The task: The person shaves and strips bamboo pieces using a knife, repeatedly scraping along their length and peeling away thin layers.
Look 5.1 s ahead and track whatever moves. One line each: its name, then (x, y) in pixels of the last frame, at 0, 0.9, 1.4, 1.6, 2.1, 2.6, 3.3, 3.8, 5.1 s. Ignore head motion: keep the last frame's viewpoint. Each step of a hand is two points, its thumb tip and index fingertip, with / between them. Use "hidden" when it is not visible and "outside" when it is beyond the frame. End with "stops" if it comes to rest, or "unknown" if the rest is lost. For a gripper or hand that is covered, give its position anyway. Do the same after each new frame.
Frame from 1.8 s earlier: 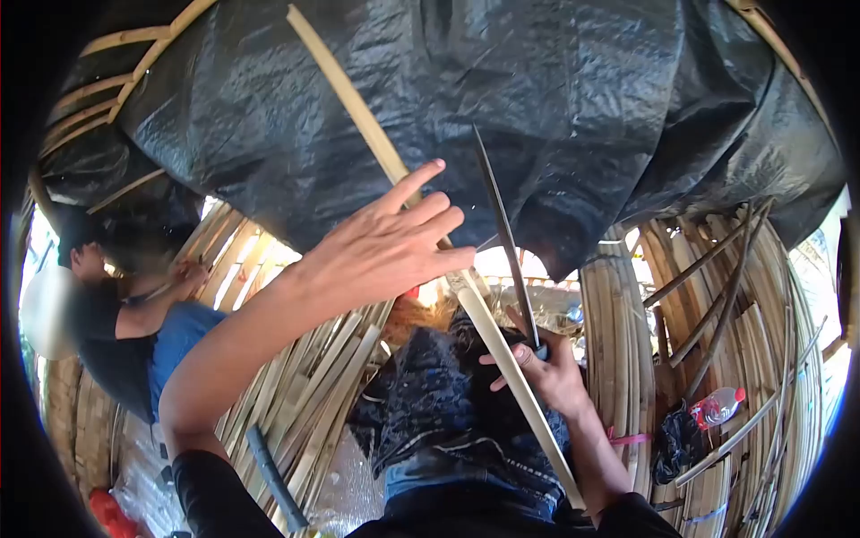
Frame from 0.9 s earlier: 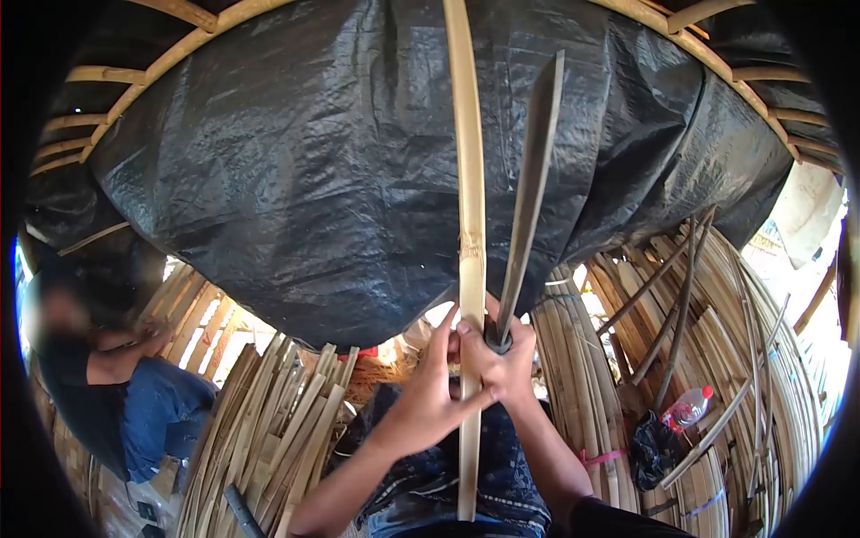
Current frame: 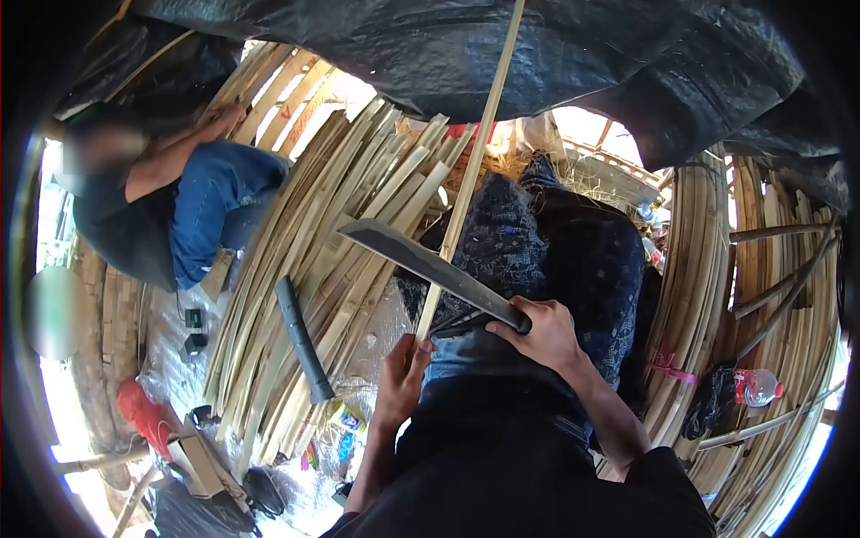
long bamboo strip: (457, 222) (494, 224) (500, 238) (493, 243) (490, 244) (482, 260) (484, 249) (477, 266) (474, 259)
machete with dark handle: (441, 274) (483, 260) (471, 242) (466, 252) (470, 245) (454, 256) stops
left hand: (424, 341)/(430, 358) (455, 305)/(461, 287) (481, 272)/(468, 274) (477, 276)/(467, 275) (469, 286)/(457, 292) (435, 326)/(432, 326) (455, 291)/(451, 288) (433, 327)/(429, 327) (449, 318)/(446, 323)
right hand: (490, 329)/(512, 312) (507, 295)/(539, 289) (496, 277)/(520, 275) (492, 285)/(517, 279) (496, 272)/(523, 266) (485, 289)/(511, 280) (488, 286)/(513, 274) (489, 286)/(514, 276) (486, 288)/(512, 283)

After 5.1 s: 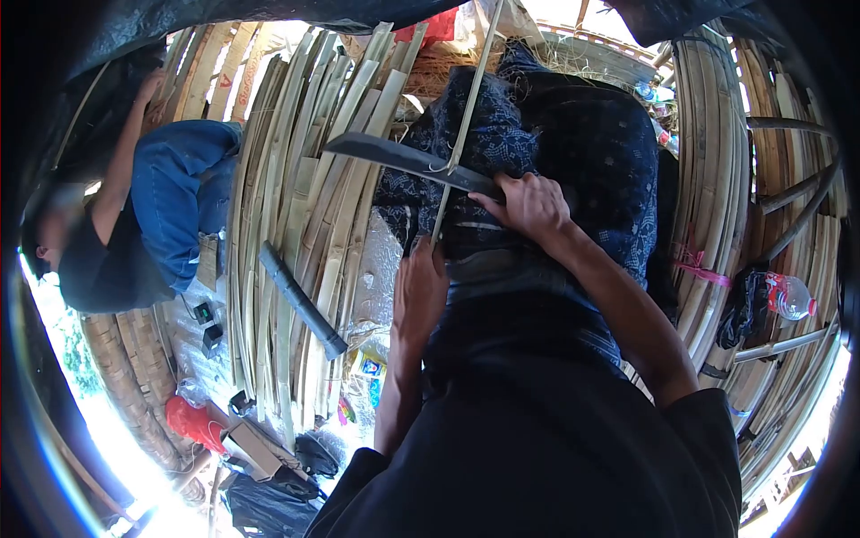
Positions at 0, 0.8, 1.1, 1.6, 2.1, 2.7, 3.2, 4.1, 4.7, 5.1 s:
long bamboo strip: (451, 168) (457, 154) (452, 168) (456, 153) (461, 160) stops
machete with dark handle: (433, 167) (438, 154) (439, 168) (450, 152) (453, 158) (450, 170) (459, 158) (456, 217) (466, 141) (467, 150)
left hand: (437, 244)/(437, 248) (429, 233)/(429, 234) (430, 242)/(427, 246) (440, 236)/(435, 239) (447, 241)/(439, 237) (446, 236)/(440, 235) (449, 237)/(443, 240) (448, 238)/(444, 226) (447, 242)/(441, 231) (448, 236)/(443, 236)
right hand: (475, 198)/(505, 187) (480, 182)/(508, 173) (478, 193)/(511, 181) (485, 173)/(518, 161) (491, 189)/(524, 178) (493, 193)/(518, 178) (499, 184)/(528, 165) (501, 232)/(525, 206) (505, 169)/(535, 152) (506, 178)/(534, 162)

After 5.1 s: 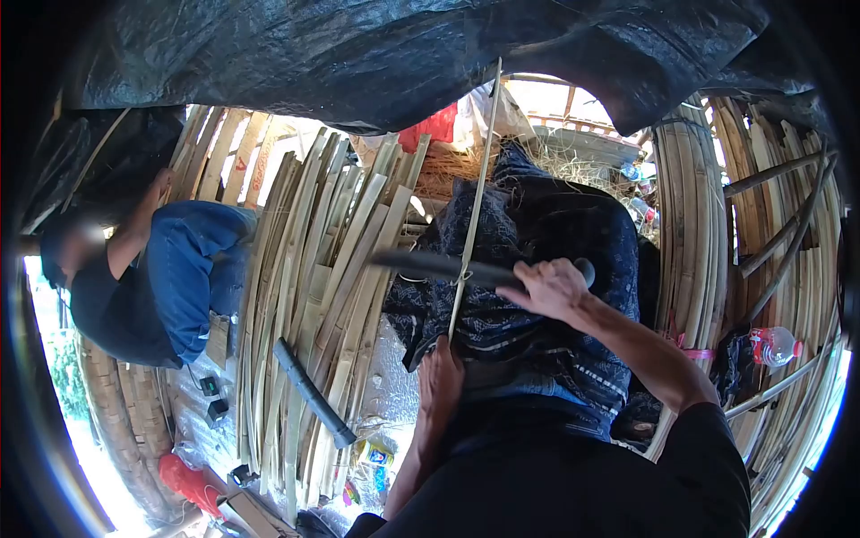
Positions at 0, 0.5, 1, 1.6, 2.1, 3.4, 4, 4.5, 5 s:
long bamboo strip: (464, 273) (463, 267) (465, 267) (466, 294) (437, 359) (464, 273) (466, 267) (461, 273) (465, 244)
machete with dark handle: (468, 272) (468, 253) (469, 252) (492, 188) (558, 159) (561, 172) (563, 174) (563, 175) (577, 143)
left hand: (451, 347)/(446, 347) (450, 346)/(446, 340) (451, 346)/(449, 343) (448, 387)/(444, 393) (389, 455)/(391, 460) (434, 343)/(445, 351) (445, 342)/(449, 338) (435, 391)/(420, 375) (441, 358)/(433, 359)
right hand: (502, 298)/(526, 279) (504, 274)/(528, 257) (509, 266)/(531, 242) (524, 203)/(547, 197) (567, 165)/(588, 176) (575, 178)/(595, 172) (571, 180)/(595, 170) (572, 186)/(593, 169) (589, 177)/(612, 178)

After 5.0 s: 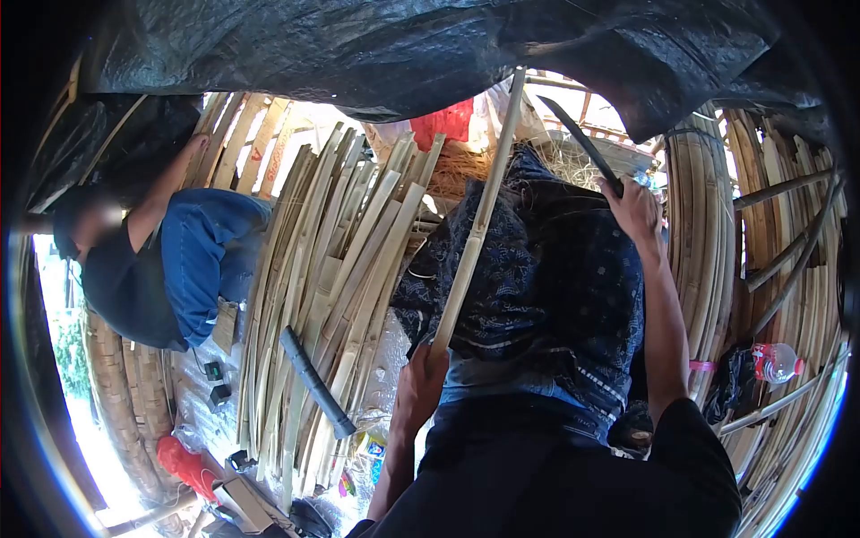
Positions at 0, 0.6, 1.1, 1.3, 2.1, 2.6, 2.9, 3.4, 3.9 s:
long bamboo strip: (474, 242) (481, 236) (478, 257) (478, 261) (471, 283) (478, 270) stops
machete with dark handle: (589, 148) (455, 292) (449, 306) (449, 307) (453, 277) (441, 308) (445, 293) (470, 242) (474, 241)
left hand: (444, 353)/(436, 354) (459, 332)/(455, 343) (454, 355)/(447, 368) (452, 361)/(445, 371) (439, 390)/(432, 407) (456, 340)/(453, 370) (453, 338)/(449, 366) (450, 347)/(444, 379) (450, 345)/(445, 375)
right hand: (599, 182)/(623, 185) (485, 316)/(517, 306) (484, 328)/(510, 309) (484, 330)/(507, 306) (488, 310)/(513, 298) (480, 329)/(504, 309) (484, 319)/(510, 304) (502, 273)/(531, 264) (507, 274)/(538, 267)

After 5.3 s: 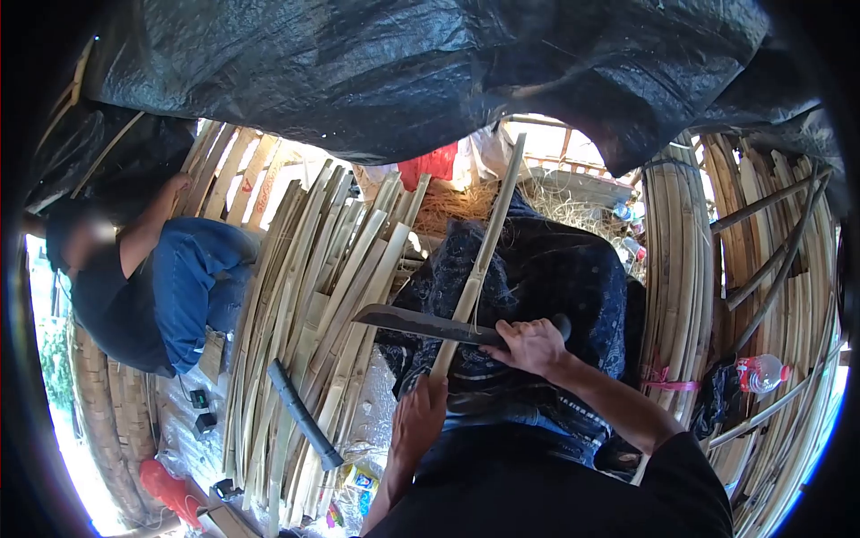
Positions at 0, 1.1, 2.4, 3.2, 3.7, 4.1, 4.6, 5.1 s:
long bamboo strip: (470, 292) (460, 300) (458, 295) (449, 340) (423, 347) (415, 334) (429, 325) (429, 327)
machete with dark handle: (450, 330) (471, 283) (476, 267) (514, 199) (570, 162) (595, 188) (524, 196) (466, 283)
left hand: (448, 385)/(430, 382) (439, 378)/(434, 389) (439, 376)/(433, 388) (426, 426)/(421, 436) (381, 463)/(383, 469) (382, 443)/(384, 451) (412, 416)/(407, 431) (416, 405)/(408, 413)
right hand: (487, 350)/(509, 332) (500, 311)/(528, 300) (504, 291)/(531, 277) (537, 220)/(560, 218) (570, 172)/(591, 185) (600, 185)/(596, 213) (555, 239)/(562, 244) (496, 316)/(519, 307)

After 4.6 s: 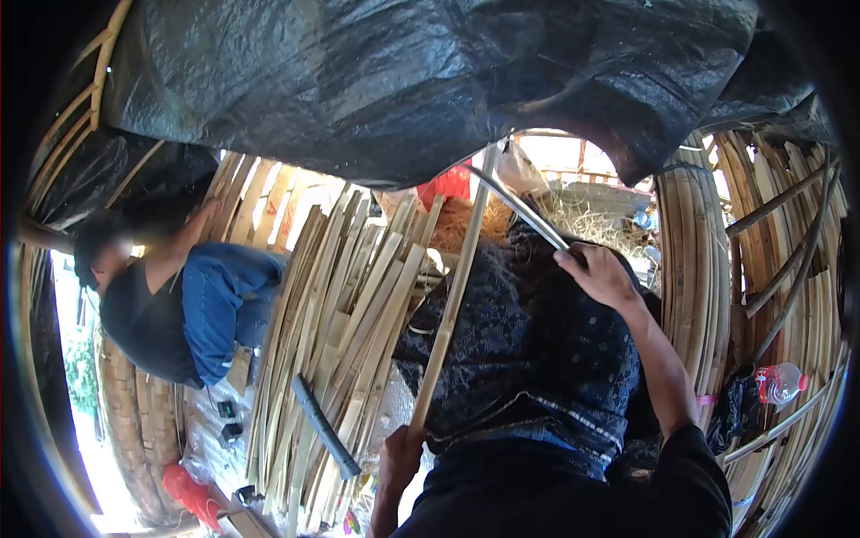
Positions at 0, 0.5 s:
machete with dark handle: (528, 215) (475, 303)
left hand: (423, 429)/(419, 444) (426, 419)/(420, 426)
right hand: (559, 257)/(569, 261) (503, 334)/(527, 325)

